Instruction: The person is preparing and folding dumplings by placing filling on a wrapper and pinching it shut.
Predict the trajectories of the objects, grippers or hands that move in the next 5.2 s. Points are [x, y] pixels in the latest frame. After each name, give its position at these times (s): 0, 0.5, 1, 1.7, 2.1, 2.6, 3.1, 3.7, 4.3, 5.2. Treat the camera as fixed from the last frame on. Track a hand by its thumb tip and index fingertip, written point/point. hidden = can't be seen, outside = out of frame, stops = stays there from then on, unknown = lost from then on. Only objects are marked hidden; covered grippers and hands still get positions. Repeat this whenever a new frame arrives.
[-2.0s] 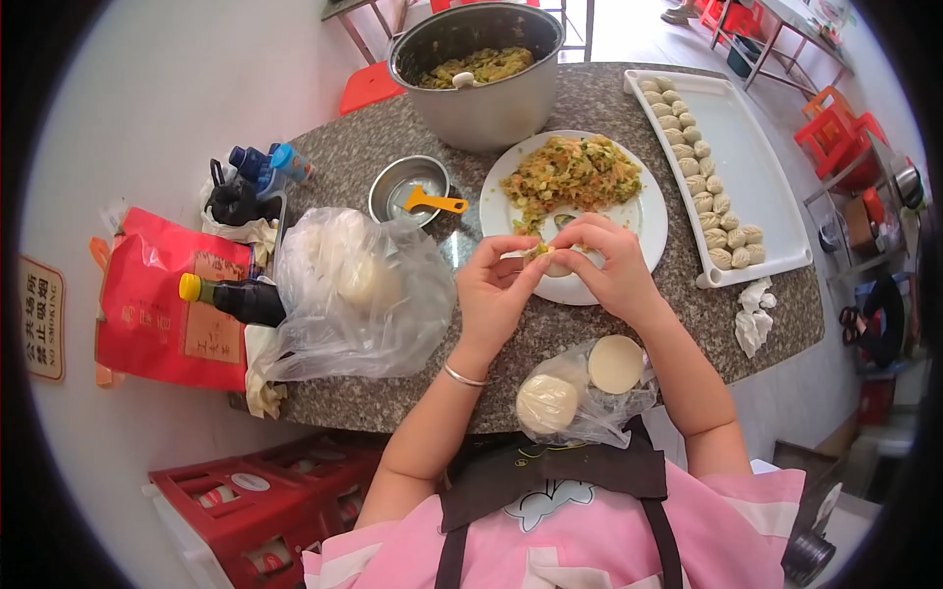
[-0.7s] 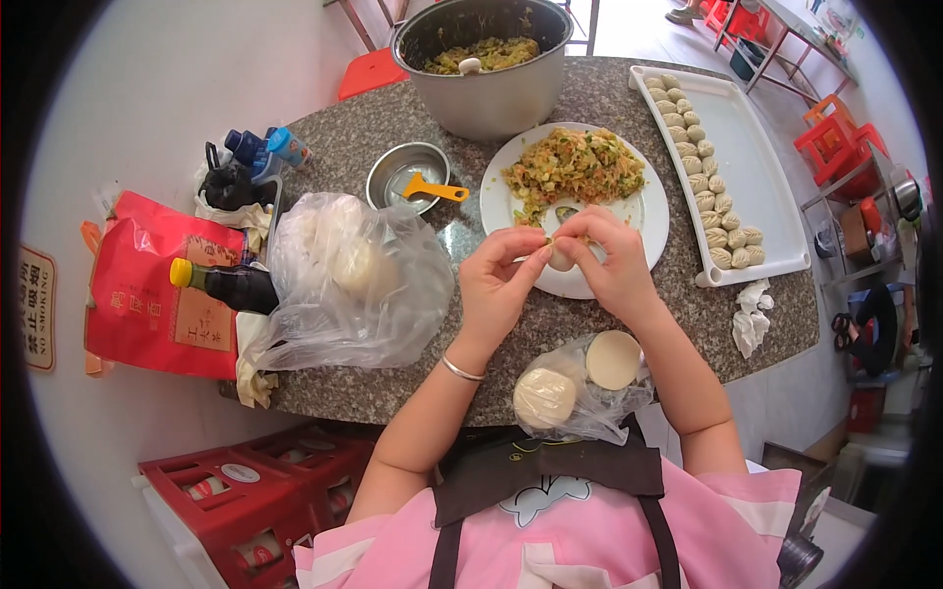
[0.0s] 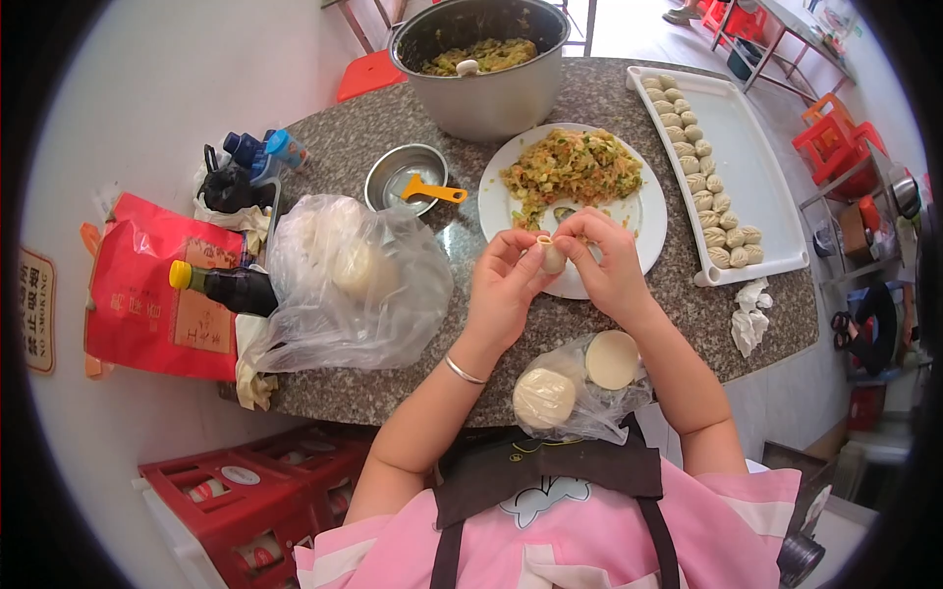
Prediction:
pleated dumpling: [551, 256] [550, 260] [557, 256] [749, 192] [744, 217] stops
round dumpling wrapper: [613, 358] [613, 358] [613, 358] [613, 358] [613, 358] [613, 358] [613, 358] [613, 358] [612, 358] [516, 316]
metal spoon: [566, 215] [566, 215] [566, 215] [566, 215] [566, 215] [566, 215] [566, 215] [566, 215] [566, 215] [633, 244]
left hand: [536, 247]/[537, 236] [537, 249]/[540, 241] [530, 244]/[561, 240] [603, 327]/[616, 300] [597, 356]/[609, 327] [597, 360]/[615, 329] [608, 353]/[622, 323] [613, 323]/[625, 304] [609, 357]/[622, 325] [497, 306]/[515, 293]

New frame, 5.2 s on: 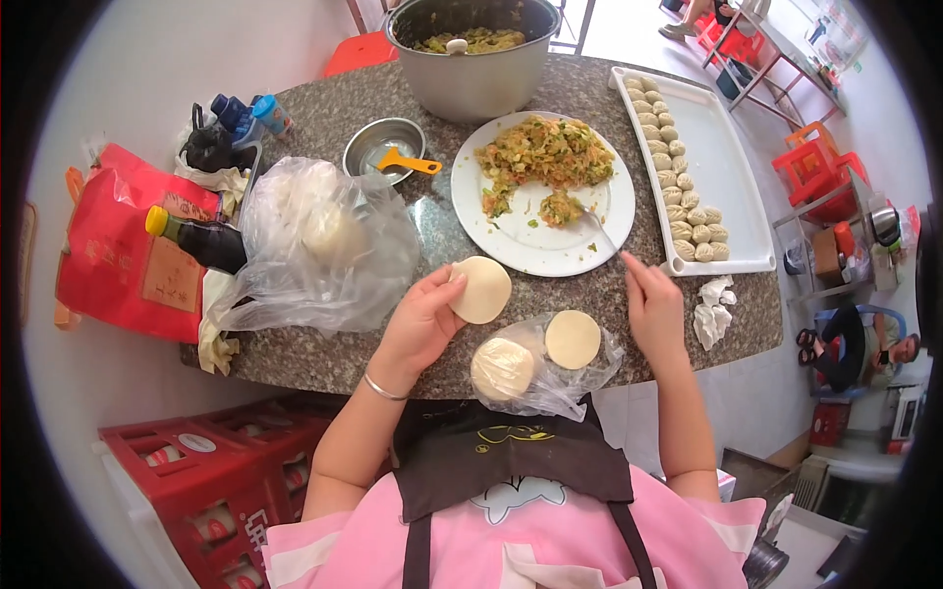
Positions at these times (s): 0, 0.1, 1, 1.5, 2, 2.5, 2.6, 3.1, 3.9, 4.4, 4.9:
round dumpling wrapper: [479, 289] [470, 287] [503, 275] [495, 271] [478, 260] [480, 258] [484, 248] [528, 202] [527, 215] [518, 219] [521, 222]
metal spoon: [600, 230] [578, 250] [543, 281] [531, 294] [534, 264] [566, 238] [570, 229] stops
left hand: [461, 277]/[479, 267] [452, 277]/[469, 265] [474, 264]/[503, 256] [466, 260]/[494, 251] [452, 249]/[473, 239] [459, 251]/[475, 240] [477, 258]/[480, 229] [526, 224]/[517, 190] [508, 223]/[509, 209] [510, 222]/[508, 212] [516, 226]/[516, 216]
right hand: [628, 277]/[624, 257] [621, 293]/[616, 272] [585, 326]/[576, 298] [576, 323]/[563, 298] [583, 297]/[571, 275] [602, 272]/[594, 252] [607, 258]/[601, 238] [554, 196]/[546, 187] [543, 209]/[541, 203] [536, 221]/[539, 213] [540, 220]/[542, 216]

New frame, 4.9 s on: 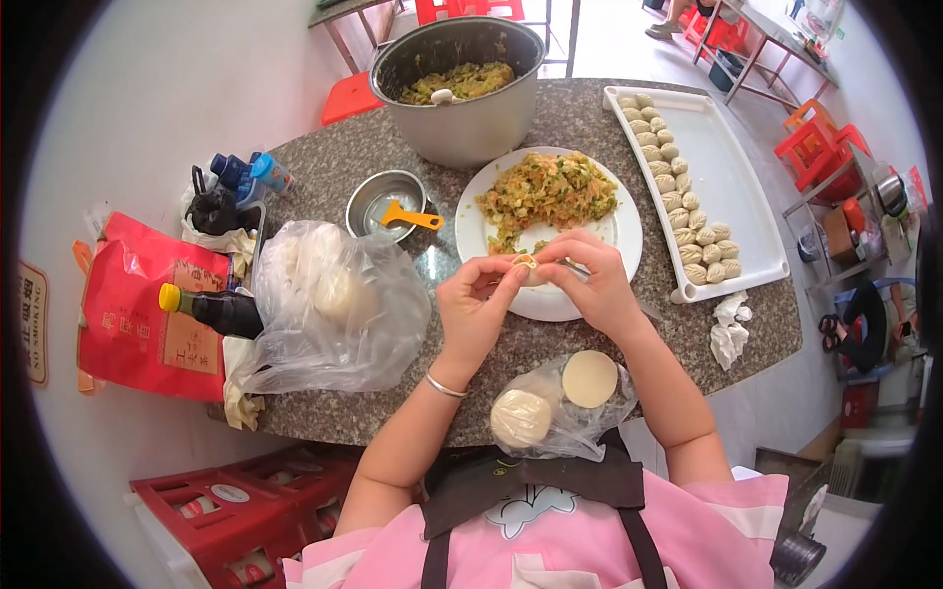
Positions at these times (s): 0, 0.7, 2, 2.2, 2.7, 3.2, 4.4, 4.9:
round dumpling wrapper: [528, 269] [537, 271] [542, 275] [543, 275] [538, 281] [545, 282] [545, 288] [535, 284]

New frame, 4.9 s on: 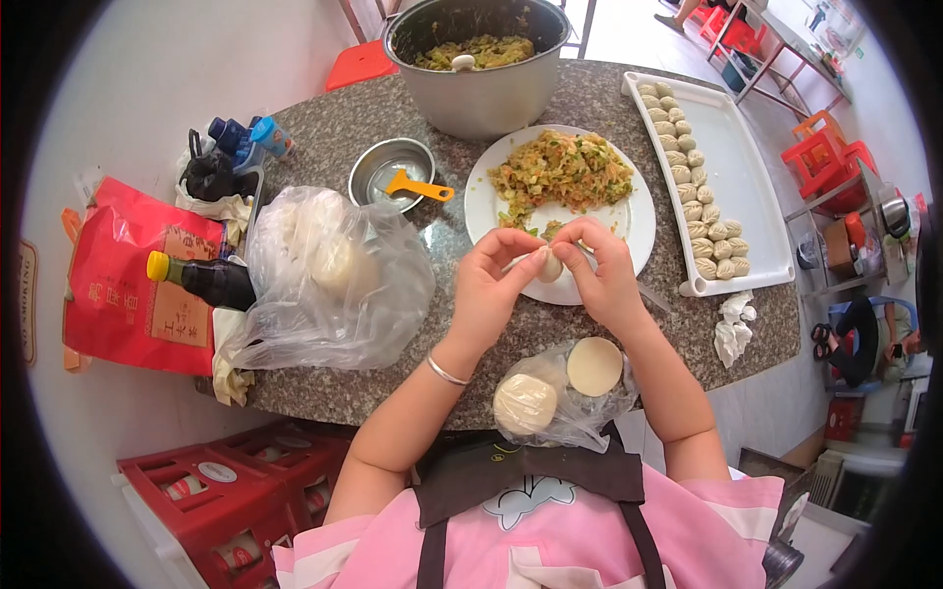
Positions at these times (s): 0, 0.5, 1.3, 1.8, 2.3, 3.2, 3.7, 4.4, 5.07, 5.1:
round dumpling wrapper: [548, 265] [541, 264] [559, 266] [732, 195] [727, 213] stops
round dumpling wrapper: [594, 365] [594, 365] [594, 365] [594, 365] [594, 365] [594, 365] [592, 363] [583, 295] [490, 284] [487, 287]
metal spoon: [589, 255] [589, 255] [589, 255] [589, 255] [589, 255] [589, 255] [589, 255] [589, 255] [584, 233] [577, 222]
left hand: [538, 256]/[539, 248] [535, 252]/[536, 244] [537, 250]/[540, 231] [551, 263]/[554, 250] [548, 273]/[553, 268] unknown
right hand: [556, 252]/[561, 251] [547, 255]/[553, 250] [577, 257]/[578, 214] [721, 202]/[727, 177] [728, 213]/[721, 203] [611, 356]/[617, 348] [593, 387]/[597, 383] [590, 331]/[592, 323] [612, 268]/[605, 243] [608, 258]/[597, 237]

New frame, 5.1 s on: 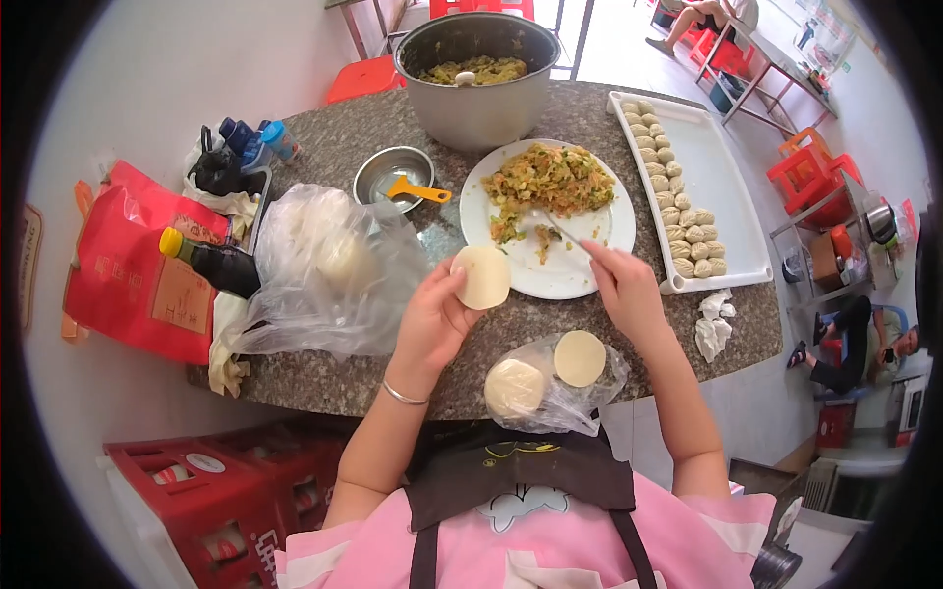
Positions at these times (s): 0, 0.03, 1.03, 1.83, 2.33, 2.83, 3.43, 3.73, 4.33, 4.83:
round dumpling wrapper: [480, 277] [477, 280] [480, 293] [520, 258] [516, 252] [507, 251] [518, 235] [533, 232] [514, 240] [528, 246]
metal spoon: [566, 234] [559, 224] [531, 301] [564, 273] [556, 274] [549, 273] [582, 242] [560, 223] stops
left hand: [461, 270]/[476, 256] [455, 274]/[469, 258] [459, 278]/[484, 270] [489, 223]/[533, 234] [489, 220]/[531, 233] [492, 221]/[524, 229] [486, 224]/[517, 208] [529, 275]/[511, 205] [516, 264]/[514, 229] [521, 263]/[527, 240]
right hand: [593, 267]/[586, 245] [588, 257]/[579, 239] [571, 336]/[560, 315] [604, 310]/[594, 285] [604, 303]/[589, 280] [603, 302]/[584, 279] [600, 263]/[596, 246] [555, 231]/[532, 221] [540, 255]/[528, 238] [545, 247]/[541, 240]

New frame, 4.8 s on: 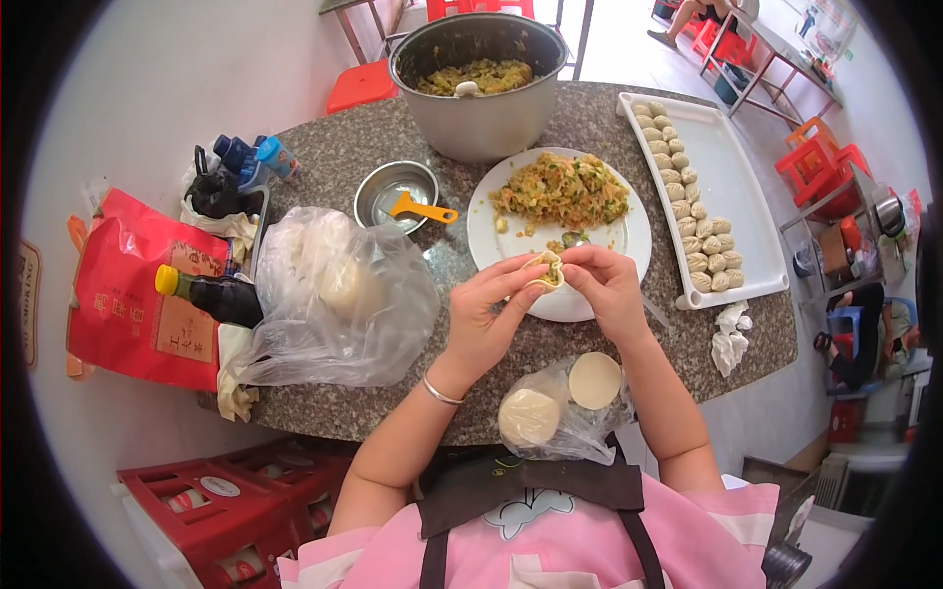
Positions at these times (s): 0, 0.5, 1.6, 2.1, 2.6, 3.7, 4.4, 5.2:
round dumpling wrapper: [544, 271] [548, 278] [552, 284] [546, 284] [545, 287] [559, 293] [558, 292] [541, 293]

